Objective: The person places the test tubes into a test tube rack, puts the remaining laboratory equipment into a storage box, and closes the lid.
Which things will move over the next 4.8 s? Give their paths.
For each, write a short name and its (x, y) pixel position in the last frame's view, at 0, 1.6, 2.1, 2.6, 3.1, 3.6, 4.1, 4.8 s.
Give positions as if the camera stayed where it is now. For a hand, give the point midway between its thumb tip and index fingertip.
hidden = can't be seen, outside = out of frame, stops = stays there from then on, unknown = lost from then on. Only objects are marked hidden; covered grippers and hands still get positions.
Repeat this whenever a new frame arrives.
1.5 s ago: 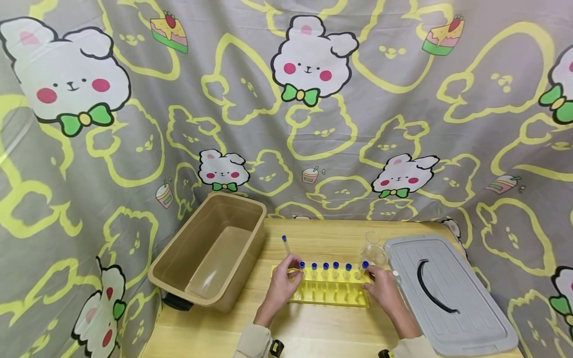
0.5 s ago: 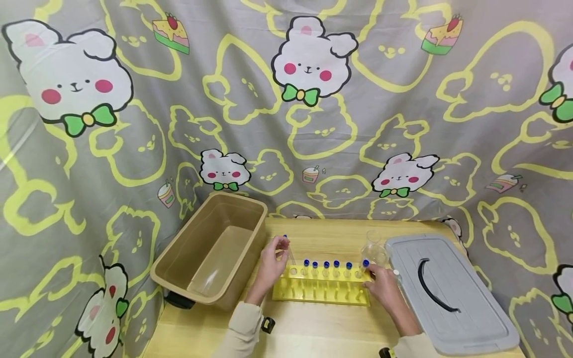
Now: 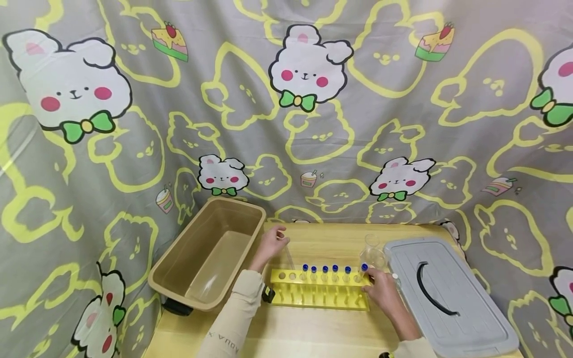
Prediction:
clear test tube with blue cap: (286, 247) (288, 251) (289, 252) (288, 249) (291, 245) (295, 239) (295, 236) (293, 244)
left hand: (288, 235) (287, 245) (284, 248) (282, 246) (287, 235) (292, 226) (292, 219) (291, 230)

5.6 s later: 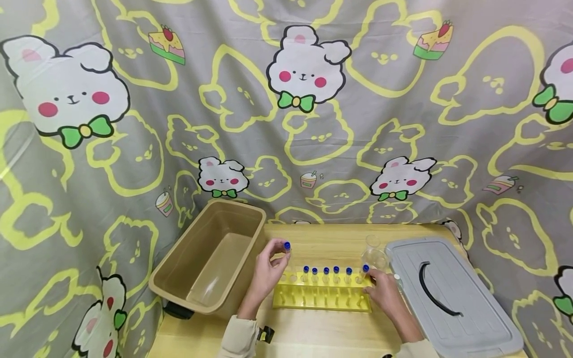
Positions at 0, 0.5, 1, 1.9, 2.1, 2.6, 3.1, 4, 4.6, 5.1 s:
clear test tube with blue cap: (291, 263) (291, 268) (291, 273) (295, 278) (295, 278) (294, 280) (293, 280) (283, 278) stops
left hand: (290, 252) (291, 260) (289, 266) (293, 274) (293, 274) (294, 276) (294, 276) (254, 267) (190, 273) (171, 282)

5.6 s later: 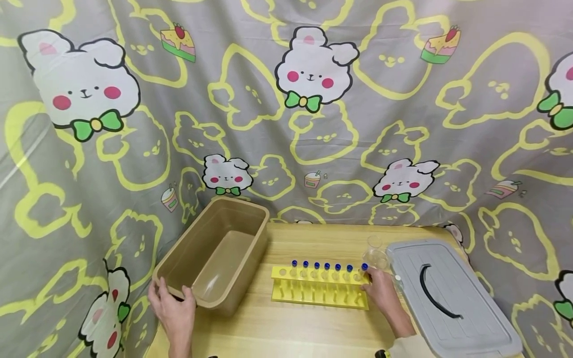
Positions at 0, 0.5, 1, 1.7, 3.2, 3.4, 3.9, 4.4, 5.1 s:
yellow test tube rack: (321, 287) (313, 279) (310, 273) (306, 258) (305, 227) (306, 225) (302, 223) (312, 237) (312, 237)
brown plastic storage box: (215, 255) (214, 254) (213, 255) (214, 254) (218, 253) (218, 253) (220, 253) (221, 258) (233, 265)
right hand: (365, 285) (357, 277) (355, 268) (349, 253) (352, 231) (350, 230) (349, 228) (359, 222) (374, 231)

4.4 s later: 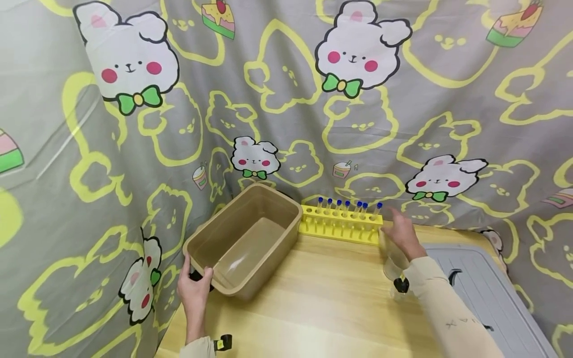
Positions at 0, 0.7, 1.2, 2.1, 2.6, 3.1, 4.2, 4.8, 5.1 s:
brown plastic storage box: (245, 241) (257, 250) (264, 249) (281, 257) (298, 261) (316, 261) (333, 258) (339, 257) (340, 256)
small glass alcohol lamp: (423, 298) (423, 298) (423, 298) (423, 298) (423, 298) (423, 298) (440, 296) (436, 293) (436, 292)
left hand: (194, 262) (200, 260) (207, 253) (222, 254) (238, 252) (257, 245) (276, 235) (283, 228) (284, 226)
right hand: (388, 219) (404, 229) (406, 240) (408, 251) (408, 256) (409, 261) (423, 280) stops

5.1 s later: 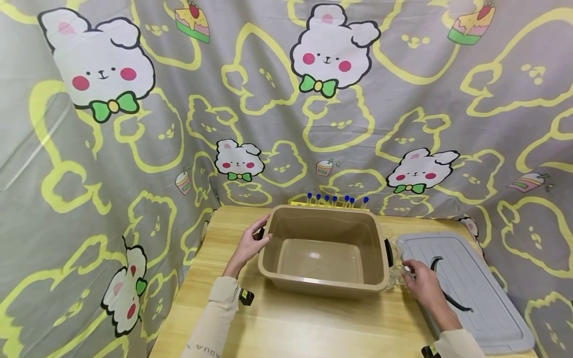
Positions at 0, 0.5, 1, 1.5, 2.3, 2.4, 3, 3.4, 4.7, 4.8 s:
small glass alcohol lamp: (403, 276) (403, 276) (403, 276) (405, 273) (409, 251) (408, 246) (387, 233) (365, 227) (311, 212) (308, 214)
right hand: (406, 271) (408, 271) (408, 272) (412, 270) (419, 248) (417, 242) (396, 227) (372, 222) (310, 205) (307, 207)

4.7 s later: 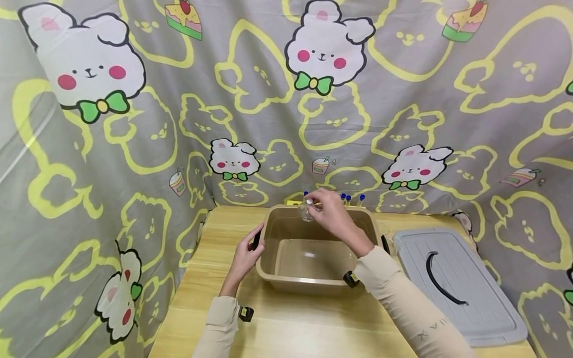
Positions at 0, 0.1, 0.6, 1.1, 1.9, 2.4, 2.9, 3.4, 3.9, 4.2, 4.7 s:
small glass alcohol lamp: (308, 211) (305, 213) (295, 225) (290, 232) (288, 242) stops
right hand: (307, 204) (304, 206) (293, 218) (290, 227) (288, 235) (290, 239) (288, 238) (298, 227) (312, 224) (326, 220) (365, 216)

